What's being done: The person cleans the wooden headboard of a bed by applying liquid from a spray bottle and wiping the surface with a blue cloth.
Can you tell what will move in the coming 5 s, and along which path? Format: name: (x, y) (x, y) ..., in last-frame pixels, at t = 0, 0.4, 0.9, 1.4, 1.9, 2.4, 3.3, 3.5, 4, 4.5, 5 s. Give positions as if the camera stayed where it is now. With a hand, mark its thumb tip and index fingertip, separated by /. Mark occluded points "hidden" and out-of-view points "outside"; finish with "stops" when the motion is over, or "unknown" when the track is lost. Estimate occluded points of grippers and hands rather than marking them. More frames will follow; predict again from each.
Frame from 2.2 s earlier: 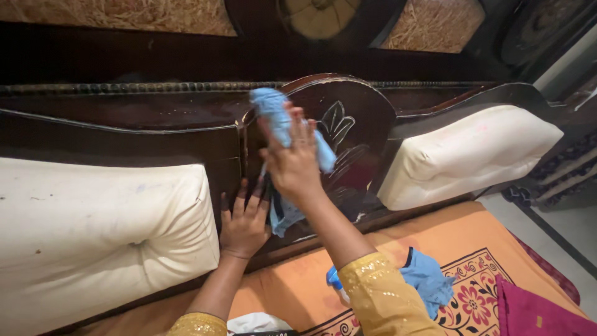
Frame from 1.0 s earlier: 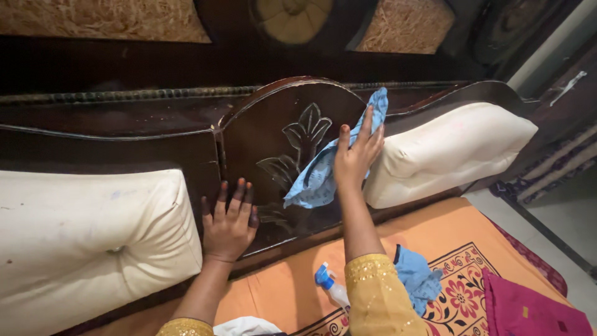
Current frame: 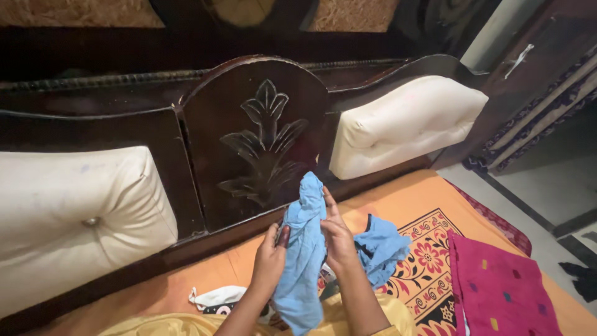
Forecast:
light blue wiping cloth: (304, 250) (261, 241) (282, 306) (315, 318) (379, 273) (384, 211) (315, 260) (314, 245) (322, 233) (329, 223) (336, 214)
spray bottle with blue nozzle: (327, 273) (327, 273) (315, 244) (352, 241) (400, 224) (416, 216) (341, 215) (347, 226) (358, 216) (361, 190) (345, 189)
left hand: (288, 231)/(286, 225) (258, 245)/(258, 243) (274, 281)/(274, 278) (313, 287)/(307, 280) (359, 234)/(357, 235) (371, 198)/(370, 196) (342, 227)/(336, 210) (341, 221)/(336, 211) (348, 201)/(350, 194) (370, 182)/(359, 174) (365, 177)/(356, 170)
right hand: (318, 224)/(319, 188) (312, 239)/(315, 218) (308, 251)/(314, 238) (356, 211)/(356, 207) (398, 196)/(404, 206) (413, 187)/(419, 196) (321, 190)/(330, 184) (384, 203)/(389, 172) (433, 184)/(439, 169) (389, 199)/(389, 194) (350, 213)/(343, 206)

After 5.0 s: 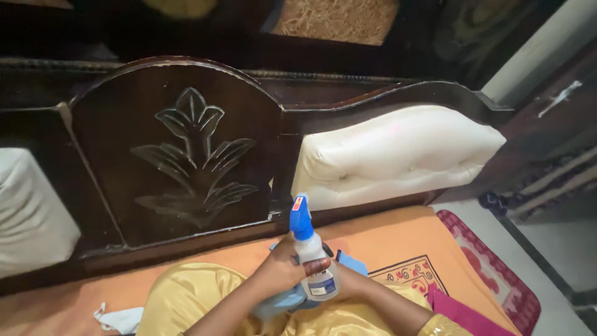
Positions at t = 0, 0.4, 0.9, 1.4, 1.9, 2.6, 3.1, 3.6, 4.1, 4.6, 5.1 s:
light blue wiping cloth: (285, 301) (320, 266) (284, 211) (284, 210) (273, 185) (287, 192) (283, 225) (287, 209) (282, 238) (282, 249) (297, 261)
spray bottle with blue nozzle: (311, 254) (310, 285) (259, 284) (251, 281) (252, 276) (251, 275) (251, 276) (251, 275) (249, 277) stops
left hand: (327, 264)/(319, 246) (328, 295)/(313, 269) (276, 286)/(273, 281) (267, 284)/(262, 282) (269, 277)/(263, 275) (267, 276)/(263, 274) (268, 278)/(262, 274) (267, 278)/(262, 276) (268, 281)/(263, 278) stops
right hand: (309, 293)/(303, 279) (314, 273)/(308, 260) (300, 201)/(309, 167) (288, 182)/(299, 161) (267, 187)/(262, 177) (287, 176)/(287, 163) (294, 209)/(292, 193) (299, 186)/(298, 169) (290, 230)/(287, 214) (288, 256)/(282, 237) (309, 237)/(299, 215)

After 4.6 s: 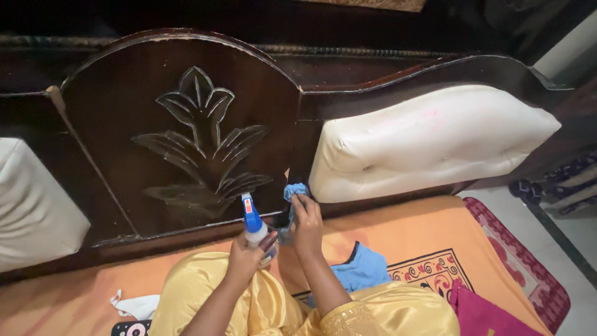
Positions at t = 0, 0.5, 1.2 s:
light blue wiping cloth: (293, 207) (303, 216) (278, 197)
right hand: (298, 215)/(294, 196) (318, 195)/(309, 171) (291, 204)/(278, 190)

